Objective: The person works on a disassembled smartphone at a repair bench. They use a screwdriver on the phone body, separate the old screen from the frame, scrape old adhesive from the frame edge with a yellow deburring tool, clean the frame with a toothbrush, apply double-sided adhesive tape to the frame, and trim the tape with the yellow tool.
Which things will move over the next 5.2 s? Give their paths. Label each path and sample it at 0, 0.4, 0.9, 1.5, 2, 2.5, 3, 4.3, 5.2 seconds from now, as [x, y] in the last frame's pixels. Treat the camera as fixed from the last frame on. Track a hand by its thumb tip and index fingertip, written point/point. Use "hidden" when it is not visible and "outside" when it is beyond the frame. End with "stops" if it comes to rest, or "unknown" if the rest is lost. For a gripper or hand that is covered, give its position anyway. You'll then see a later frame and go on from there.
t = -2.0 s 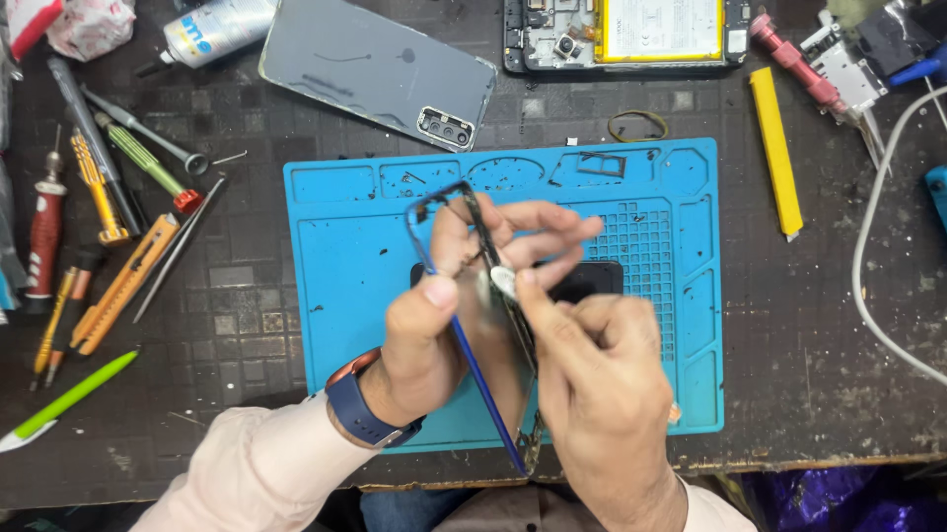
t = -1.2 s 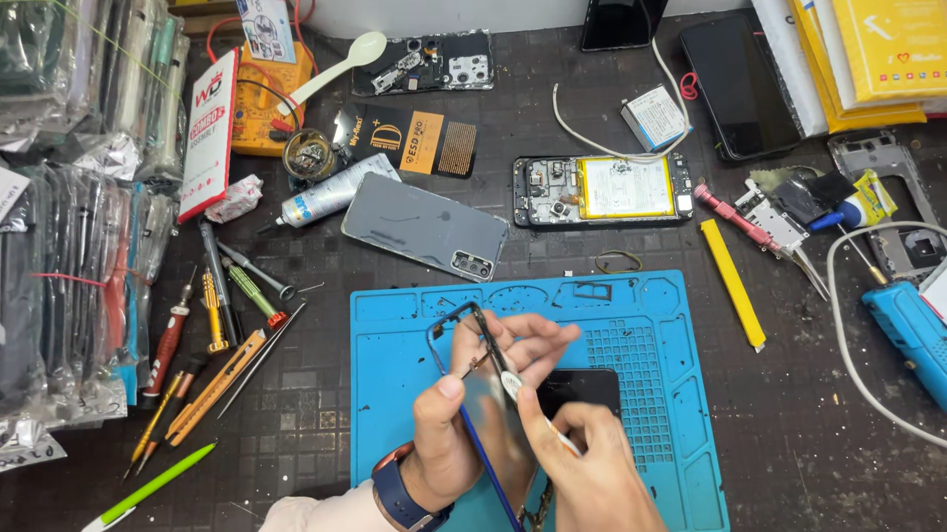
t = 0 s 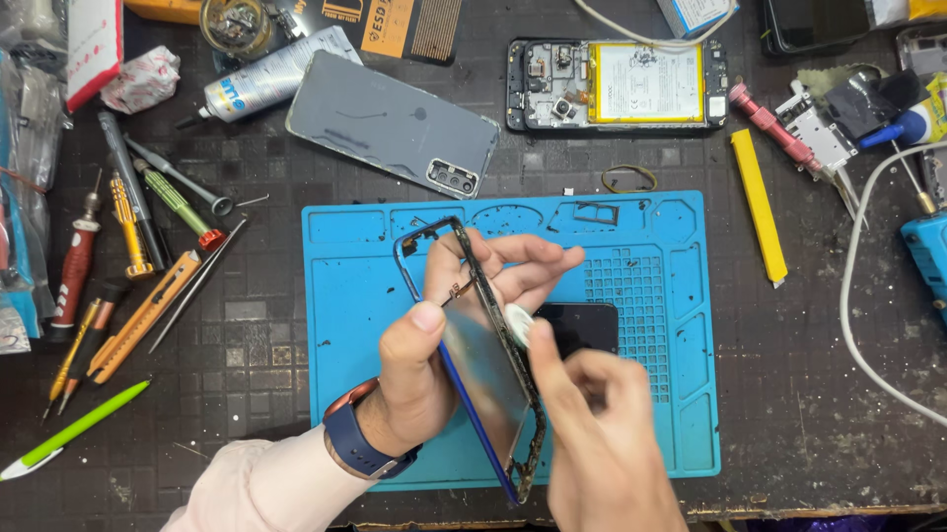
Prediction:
blue phone frame with silver plate: [476, 359] [476, 358] [473, 363] [466, 365] [454, 356] [434, 351] [423, 349] [410, 339] [435, 344]
orange and white toothbrush: [522, 328] [526, 334] [519, 318] [552, 388] [547, 406] [550, 417] [566, 453] [620, 436] [548, 416]
left hand: [429, 306]/[500, 254] [437, 285]/[504, 258] [428, 287]/[506, 262] [431, 290]/[509, 265] [403, 283]/[489, 256] [372, 303]/[459, 259] [367, 311]/[455, 250] [331, 283]/[425, 235] [382, 287]/[468, 217]
right hand: [571, 421]/[530, 346] [578, 420]/[534, 344] [568, 416]/[529, 339] [554, 421]/[512, 347] [549, 445]/[514, 375] [551, 455]/[501, 382] [569, 492]/[505, 391] [644, 462]/[643, 488] [595, 476]/[561, 415]

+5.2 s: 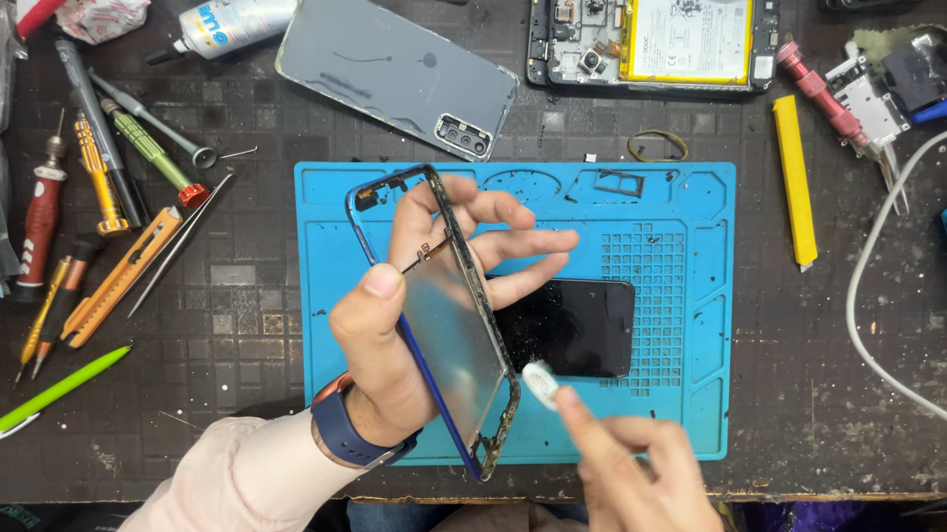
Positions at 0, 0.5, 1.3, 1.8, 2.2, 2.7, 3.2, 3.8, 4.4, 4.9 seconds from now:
blue phone frame with silver plate: [440, 321] [482, 366] [485, 347] [422, 287] [397, 283] [511, 375] [566, 284] [545, 294] [543, 303] [550, 298]
orange and white toothbrush: [546, 390] [502, 241] [554, 399] [784, 277] [759, 211] [800, 266] stops
left hand: [386, 260]/[477, 182] [451, 286]/[517, 189] [469, 252]/[492, 176] [408, 158]/[486, 122] [425, 159]/[534, 159] [543, 311]/[598, 323] [511, 295]/[521, 252] [486, 275]/[486, 252] [483, 393]/[516, 230] [489, 359]/[511, 244]
right hand: [589, 450]/[560, 390] [536, 341]/[523, 262] [607, 475]/[572, 403] [784, 299]/[780, 227] [705, 246]/[740, 162] [583, 287]/[586, 271] [682, 210]/[663, 182] [656, 229]/[631, 217] outside outside

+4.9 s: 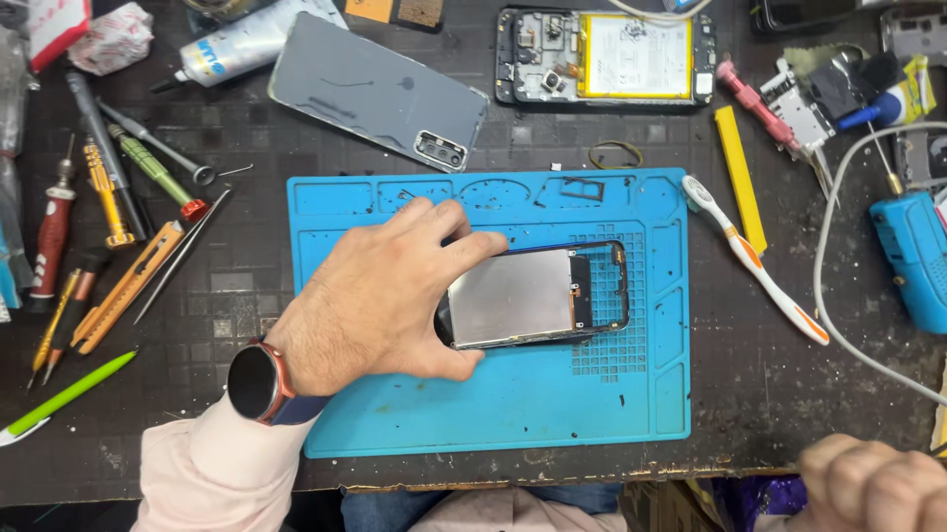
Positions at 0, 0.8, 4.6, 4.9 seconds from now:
blue phone frame with silver plate: [530, 296] [522, 289] [505, 286] [505, 286]
left hand: [475, 354]/[492, 247] [463, 348]/[493, 238] [450, 349]/[481, 238] [446, 346]/[476, 236]
right hand: [912, 519]/[911, 523] [572, 361]/[559, 349] unknown

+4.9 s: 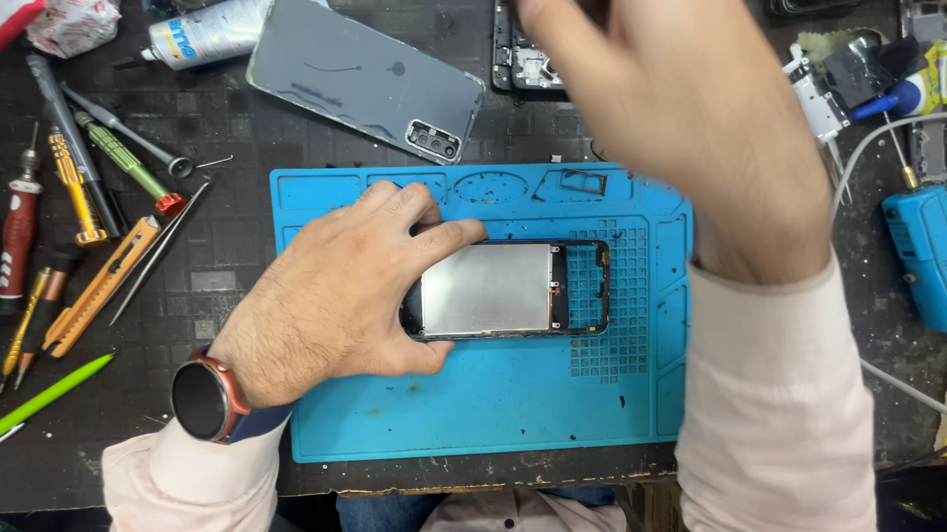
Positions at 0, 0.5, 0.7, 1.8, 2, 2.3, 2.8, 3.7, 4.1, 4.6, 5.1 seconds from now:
black and orange My-flexi card: hidden [607, 386] [665, 428] [527, 313] [531, 321] [541, 327] [544, 334] [530, 344] [665, 311] [687, 267] [687, 266]
yellow utility knife: [750, 168] [750, 168] [750, 168] [750, 168] [752, 161] [836, 106] [880, 164] [642, 366] [744, 379] [815, 326] [897, 378]
left hand: [440, 345]/[472, 230] [423, 344]/[449, 232] [447, 365]/[481, 207] [539, 363]/[542, 349] [540, 366]/[547, 341] [543, 375]/[556, 337] [540, 382]/[549, 342] [573, 396]/[582, 330] [599, 412]/[555, 314] [658, 427]/[678, 389] [669, 417]/[707, 342]

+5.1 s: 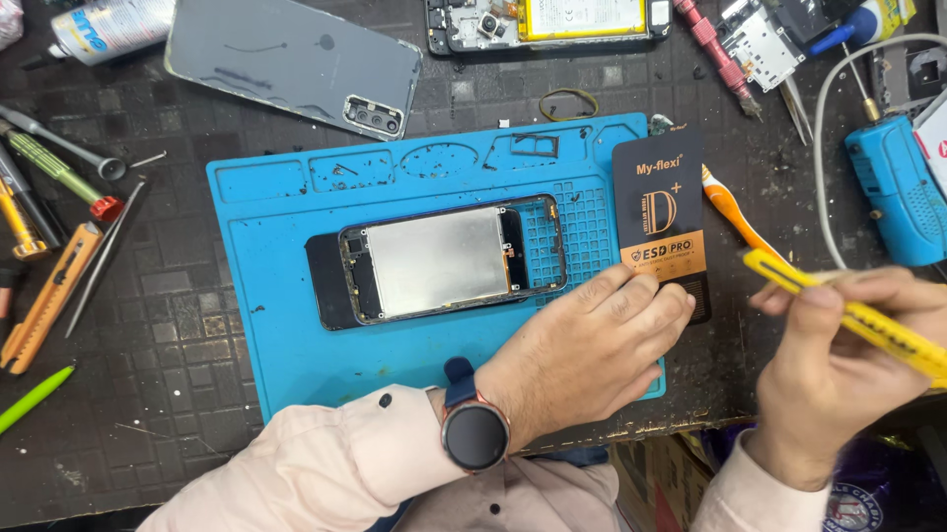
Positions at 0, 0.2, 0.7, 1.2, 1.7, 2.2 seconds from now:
yellow utility knife: [858, 318] [807, 369] [802, 394] [806, 404] [796, 401] [788, 403]
left hand: [651, 377]/[682, 299] [649, 374]/[681, 300] [650, 355]/[673, 314] stops
right hand: [812, 288]/[842, 301] [773, 322]/[802, 313] [752, 337]/[772, 329] [739, 339]/[757, 346] [735, 334]/[755, 342] [737, 331]/[757, 343]

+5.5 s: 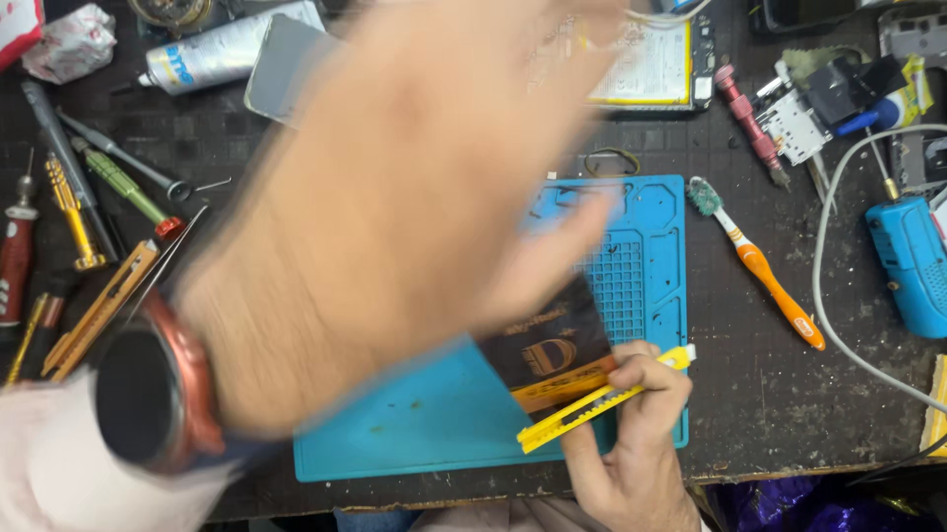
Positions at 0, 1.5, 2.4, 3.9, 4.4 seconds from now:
black and orange My-flexi card: [550, 355] [495, 338] [515, 313] stops
yellow utility knife: [604, 399] [628, 453] [603, 457] stops
right hand: [575, 416]/[619, 375] [573, 386]/[599, 374] [560, 382]/[583, 382] stops

